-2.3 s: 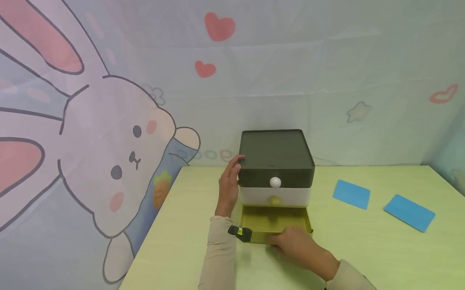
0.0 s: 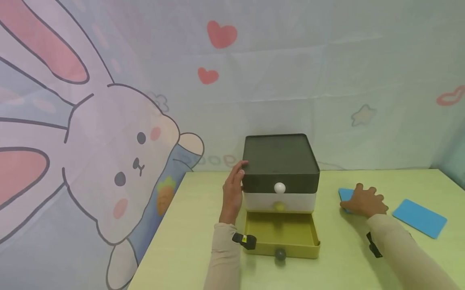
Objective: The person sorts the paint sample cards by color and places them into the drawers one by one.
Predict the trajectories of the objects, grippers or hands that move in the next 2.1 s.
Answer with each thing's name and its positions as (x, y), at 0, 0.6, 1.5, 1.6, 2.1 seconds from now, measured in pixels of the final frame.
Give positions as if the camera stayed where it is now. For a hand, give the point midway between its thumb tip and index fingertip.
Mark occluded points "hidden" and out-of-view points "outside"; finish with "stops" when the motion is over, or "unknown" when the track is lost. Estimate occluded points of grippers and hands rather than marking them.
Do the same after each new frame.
smaller blue paint sample card: (355, 201) (346, 215) (284, 240) (284, 239) hidden
right hand: (342, 193) (335, 211) (281, 238) (280, 237) unknown

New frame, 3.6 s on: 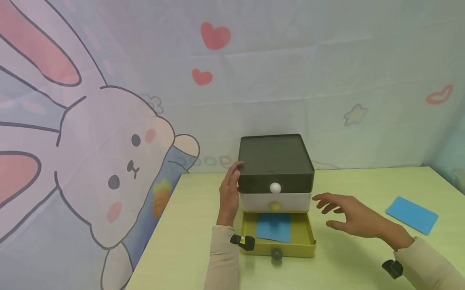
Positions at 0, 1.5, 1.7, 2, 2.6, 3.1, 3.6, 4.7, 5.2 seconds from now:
larger blue paint sample card: (412, 215) (413, 225) (411, 227) (411, 231) (402, 232) (376, 232) (353, 230) (313, 241) (297, 241)
right hand: (312, 208) (391, 214) (391, 215) (391, 217) (381, 219) (355, 222) (332, 224) (299, 237) (285, 238)

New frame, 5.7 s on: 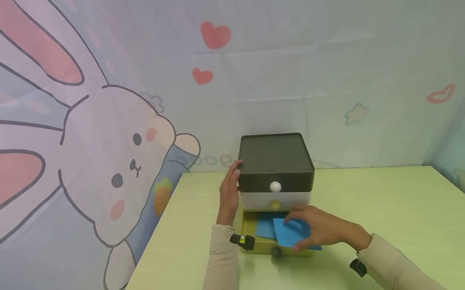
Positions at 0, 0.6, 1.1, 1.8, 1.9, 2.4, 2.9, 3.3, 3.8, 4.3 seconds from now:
yellow-green drawer: (277, 235) (277, 235) (277, 235) (277, 235) (277, 235) (277, 235) (277, 236) (277, 231) (277, 223) hidden
larger blue paint sample card: (296, 234) (290, 230) (287, 228) (288, 226) (288, 226) (288, 226) (288, 226) (288, 226) (288, 226) hidden
right hand: (284, 232) (279, 228) (280, 225) (277, 234) (274, 238) (273, 253) (275, 249) (274, 243) (272, 231) unknown

